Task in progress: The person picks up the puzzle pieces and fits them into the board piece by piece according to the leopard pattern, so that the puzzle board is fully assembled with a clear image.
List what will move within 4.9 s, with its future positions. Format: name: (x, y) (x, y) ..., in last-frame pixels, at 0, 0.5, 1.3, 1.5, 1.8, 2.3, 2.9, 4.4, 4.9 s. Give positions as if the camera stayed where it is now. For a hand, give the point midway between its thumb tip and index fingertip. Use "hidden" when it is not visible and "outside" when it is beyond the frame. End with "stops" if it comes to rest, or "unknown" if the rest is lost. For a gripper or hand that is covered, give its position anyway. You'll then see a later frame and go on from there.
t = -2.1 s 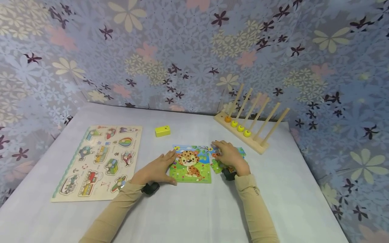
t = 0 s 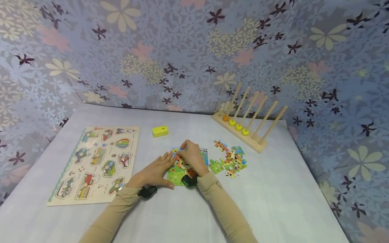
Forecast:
puzzle piece with leopard forehead and sky: (221, 145) (218, 143) (216, 141) (204, 146) (191, 153) (187, 153) stops
blue corner puzzle piece with branches: (238, 151) (238, 151) (238, 151) (238, 151) (238, 151) (238, 151) (238, 151) (205, 150) (200, 153)
right hand: (184, 151) (210, 138) (219, 141) (210, 141) (199, 148) (193, 151) (194, 152) (214, 145) (205, 149)

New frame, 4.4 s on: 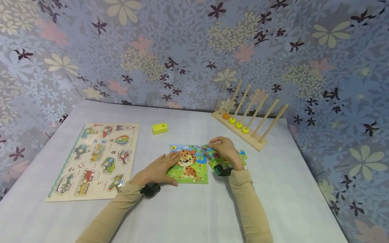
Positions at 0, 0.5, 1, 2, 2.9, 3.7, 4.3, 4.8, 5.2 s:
puzzle piece with leopard face: (231, 156) (231, 156) (231, 156) hidden (217, 150) (187, 158) stops
right hand: (214, 143) (205, 147) (202, 148) (208, 143) (227, 150) (191, 156) (191, 157) (206, 147) (236, 153)

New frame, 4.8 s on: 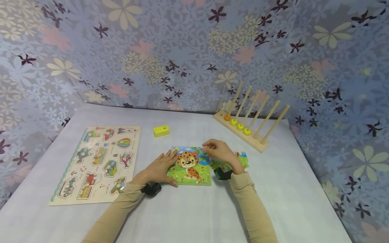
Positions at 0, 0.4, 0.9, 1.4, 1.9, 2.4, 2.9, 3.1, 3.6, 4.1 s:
puzzle piece with leopard paws: (230, 160) (230, 160) (230, 160) (223, 157) (197, 163) (190, 176) stops
right hand: (208, 149) (238, 154) (235, 161) (233, 155) (207, 159) (196, 171) (195, 171) (196, 172) (201, 166) (241, 159)

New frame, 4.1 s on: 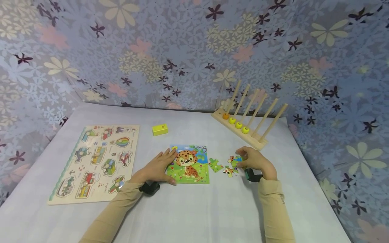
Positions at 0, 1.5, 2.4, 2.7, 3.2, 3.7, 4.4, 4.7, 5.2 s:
blue and green edge puzzle piece: (238, 160) (202, 162) stops
green corner puzzle piece with leopard tail: hidden (242, 161) (242, 161) (240, 160) (239, 159) (231, 158) (202, 171) (202, 172) (203, 176)
right hand: (239, 157) (206, 156) (205, 157) (228, 148) (241, 157) (236, 154) (204, 166) stops

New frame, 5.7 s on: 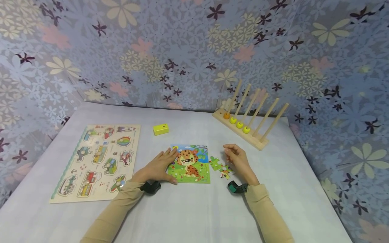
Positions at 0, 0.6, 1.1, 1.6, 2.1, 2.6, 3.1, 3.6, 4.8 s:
green grass corner puzzle piece: (216, 164) (217, 163) (216, 156) (184, 165) (177, 171) (177, 172) stops
edge puzzle piece with leopard cheek: (226, 172) (226, 172) (226, 172) (226, 172) (226, 172) (226, 172) (226, 172) (226, 172) (224, 144)
right hand: (227, 149) (221, 160) (223, 155) (192, 158) (181, 165) (183, 166) (198, 154) (235, 157) (226, 145)

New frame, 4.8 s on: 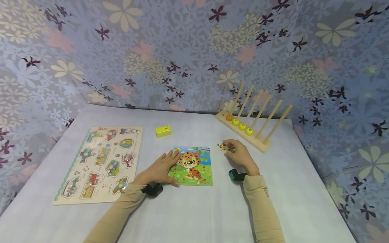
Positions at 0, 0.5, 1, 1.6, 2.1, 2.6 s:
edge puzzle piece with leopard cheek: (226, 146) (223, 145) (201, 148) (200, 147) (185, 158) (182, 160)
right hand: (229, 147) (228, 146) (209, 142) (206, 147) (193, 153) (190, 156)

